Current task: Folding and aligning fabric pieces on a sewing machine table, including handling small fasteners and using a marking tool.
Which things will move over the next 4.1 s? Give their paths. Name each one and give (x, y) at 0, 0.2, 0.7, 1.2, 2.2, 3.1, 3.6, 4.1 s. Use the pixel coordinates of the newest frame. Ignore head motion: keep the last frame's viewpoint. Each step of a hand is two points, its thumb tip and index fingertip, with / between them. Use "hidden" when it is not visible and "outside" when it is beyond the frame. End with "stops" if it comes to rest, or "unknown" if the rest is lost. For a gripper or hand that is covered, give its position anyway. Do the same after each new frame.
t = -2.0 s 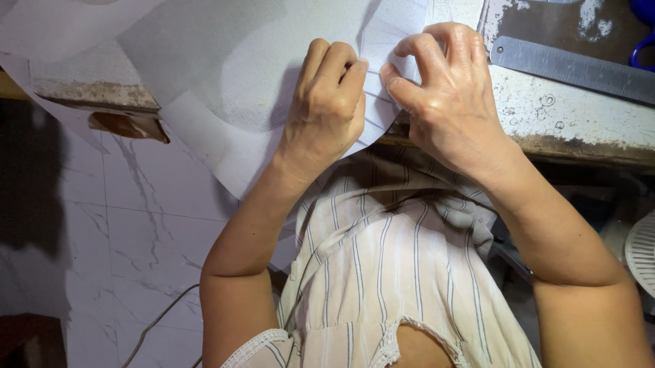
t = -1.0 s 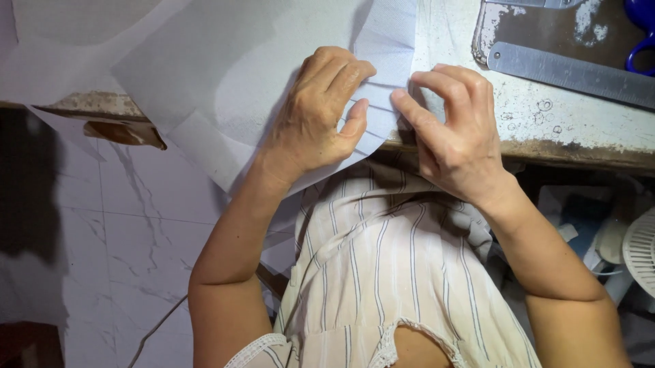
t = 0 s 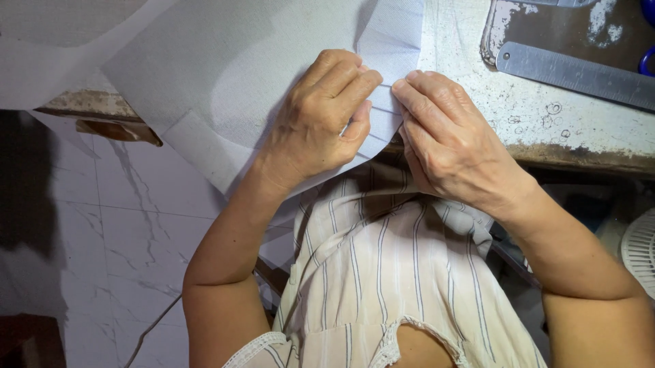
white fabric piece with pleated curved edge: (256, 77) (253, 82) (274, 90) (260, 84) (252, 85) (253, 87) (260, 89) (259, 94)
steel ruler: (585, 77) (585, 77) (585, 77) (616, 68) (558, 107) (578, 148) (544, 143) (534, 154)
left hand: (358, 96)/(372, 88) (358, 97)/(370, 92) (387, 113)/(390, 87) (372, 114)/(383, 95) (365, 115)/(374, 97) (363, 115)/(364, 113) (368, 117)/(361, 102) (365, 120)/(365, 84)
right hand: (406, 126)/(405, 115) (400, 121)/(409, 119) (414, 133)/(411, 116) (573, 82)/(576, 40) (435, 123)/(377, 79) (435, 141)/(426, 108) (394, 112)/(389, 82) (386, 104)/(382, 72)

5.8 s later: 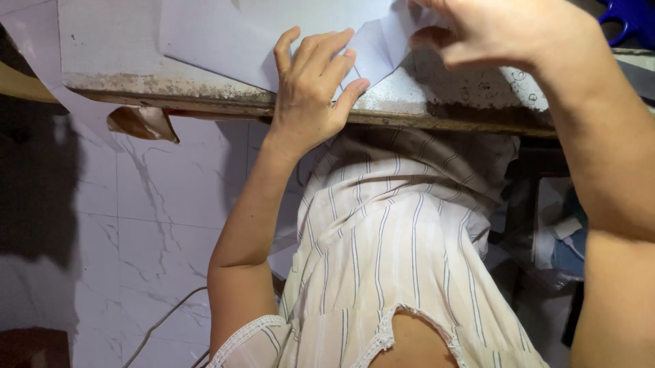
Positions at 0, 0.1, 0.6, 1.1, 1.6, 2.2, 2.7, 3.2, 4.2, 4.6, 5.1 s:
white fabric piece with pleated curved edge: (292, 22) (290, 21) (272, 26) (267, 30) (268, 31) (267, 33) (274, 29) stops
left hand: (368, 83)/(351, 64) (365, 88)/(349, 70) (354, 91)/(350, 71) (329, 84)/(357, 64) (335, 84)/(353, 72) (336, 86)/(352, 73) (340, 85)/(356, 64) stops
right hand: (431, 48)/(432, 26) (429, 50)/(435, 37) (400, 34)/(422, 25) (393, 40)/(413, 25) (387, 34)/(409, 27) (384, 39)/(401, 19) (398, 56)/(400, 11) (399, 46)/(407, 7) (403, 49)/(363, 38) (400, 49)/(363, 38) (381, 60)/(363, 52)

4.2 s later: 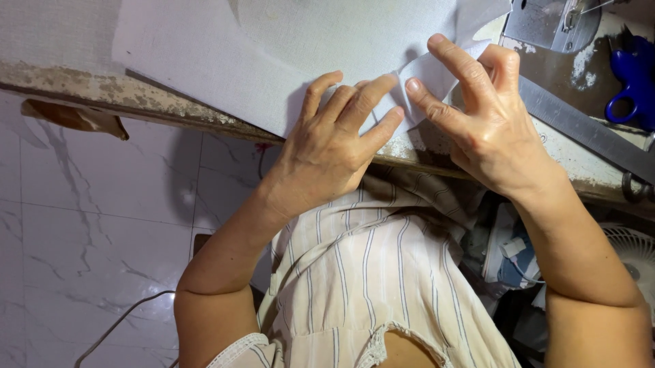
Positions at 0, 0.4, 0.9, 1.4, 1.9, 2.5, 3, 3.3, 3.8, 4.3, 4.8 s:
white fabric piece with pleated curved edge: (297, 46) (297, 46) (296, 45) (296, 47) (296, 45) (299, 48) (304, 51) (304, 54) (298, 56) (302, 55) (310, 56)
left hand: (373, 125)/(397, 110) (372, 123)/(393, 110) (371, 126)/(392, 112) (372, 129)/(393, 113) (371, 128)/(394, 113) (373, 119)/(398, 98) (377, 115)/(407, 82) (387, 120)/(407, 96) (390, 123)/(401, 98) (392, 124)/(404, 100) (409, 119)/(407, 91)
right hand: (443, 98)/(410, 83) (442, 99)/(410, 83) (425, 111)/(405, 97) (430, 109)/(405, 98) (440, 99)/(404, 98) (434, 101)/(402, 98) (419, 113)/(413, 101) (436, 117)/(422, 104) (433, 120)/(418, 111) (458, 133)/(437, 117) (469, 105)/(456, 87)

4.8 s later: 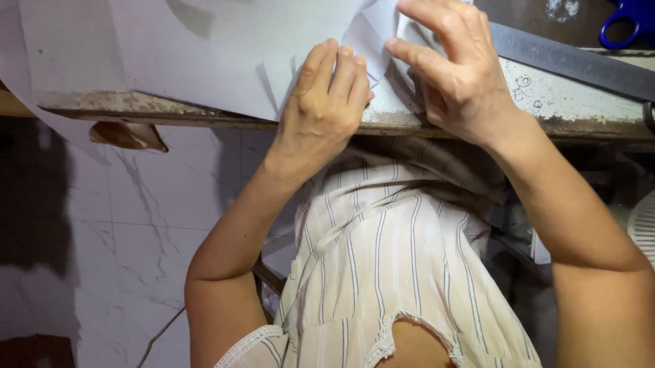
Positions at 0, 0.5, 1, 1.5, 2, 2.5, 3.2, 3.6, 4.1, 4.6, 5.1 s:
white fabric piece with pleated curved edge: (261, 43) (244, 5) outside outside (243, 4) (240, 5) (282, 41) (275, 43) (279, 39) (283, 46) (284, 49)
left hand: (374, 87)/(361, 59) (334, 42)/(338, 50) (323, 27)/(331, 46) (318, 22)/(311, 53) (315, 14)/(284, 48) (312, 14)/(284, 49) (346, 61)/(340, 62) (355, 59)/(329, 53) (360, 58)/(331, 46) (351, 51)/(330, 53) (344, 46)/(326, 49)
right hand: (410, 57)/(393, 43) (377, 5)/outside (372, 4)/outside (367, 10)/outside (332, 20)/(346, 21) (329, 13)/(346, 14) (386, 88)/(354, 75) (389, 86)/(353, 75) (385, 78)/(354, 74) (410, 74)/(380, 62) (406, 81)/(371, 64)

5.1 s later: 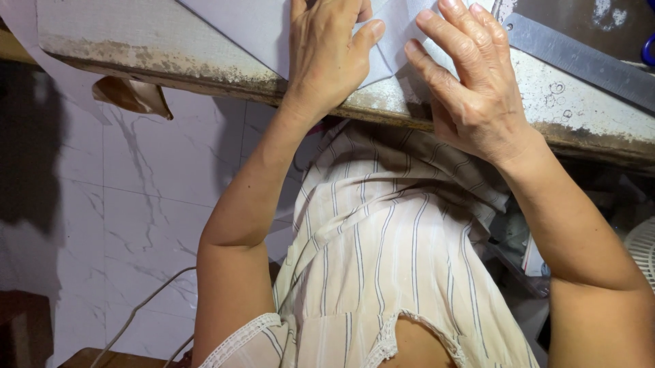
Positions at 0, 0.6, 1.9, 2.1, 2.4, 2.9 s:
white fabric piece with pleated curved edge: (317, 20) (309, 22) (307, 20) (296, 21) (285, 20) (276, 19)
steel ruler: (588, 64) (588, 64) (630, 70) (637, 77) (627, 87) (586, 70)
left hand: (379, 27)/(361, 27) (379, 24)/(360, 23) (374, 28)/(355, 27) (373, 23)/(353, 25) (372, 14)/(350, 9) (370, 13)/(352, 11)
right hand: (443, 71)/(409, 47) (408, 74)/(389, 62) (544, 46)/(551, 19) (521, 34)/(545, 29) (494, 22)/(504, 31) (443, 48)/(444, 22)

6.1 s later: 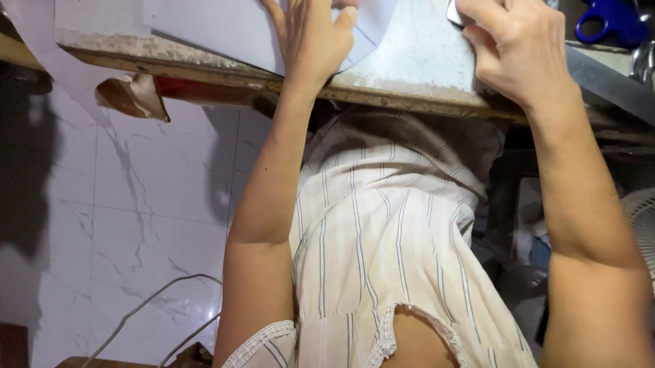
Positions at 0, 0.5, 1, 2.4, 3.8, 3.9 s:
white fabric piece with pleated curved edge: hidden (276, 26) (276, 23) (284, 13) outside outside
steel ruler: (578, 70) (551, 54) stops
right hand: (475, 30)/(464, 11) (410, 54)/(398, 38) (379, 61)/(363, 48) (383, 62)/(365, 48) (381, 29)/(380, 1) (379, 24)/(379, 0)

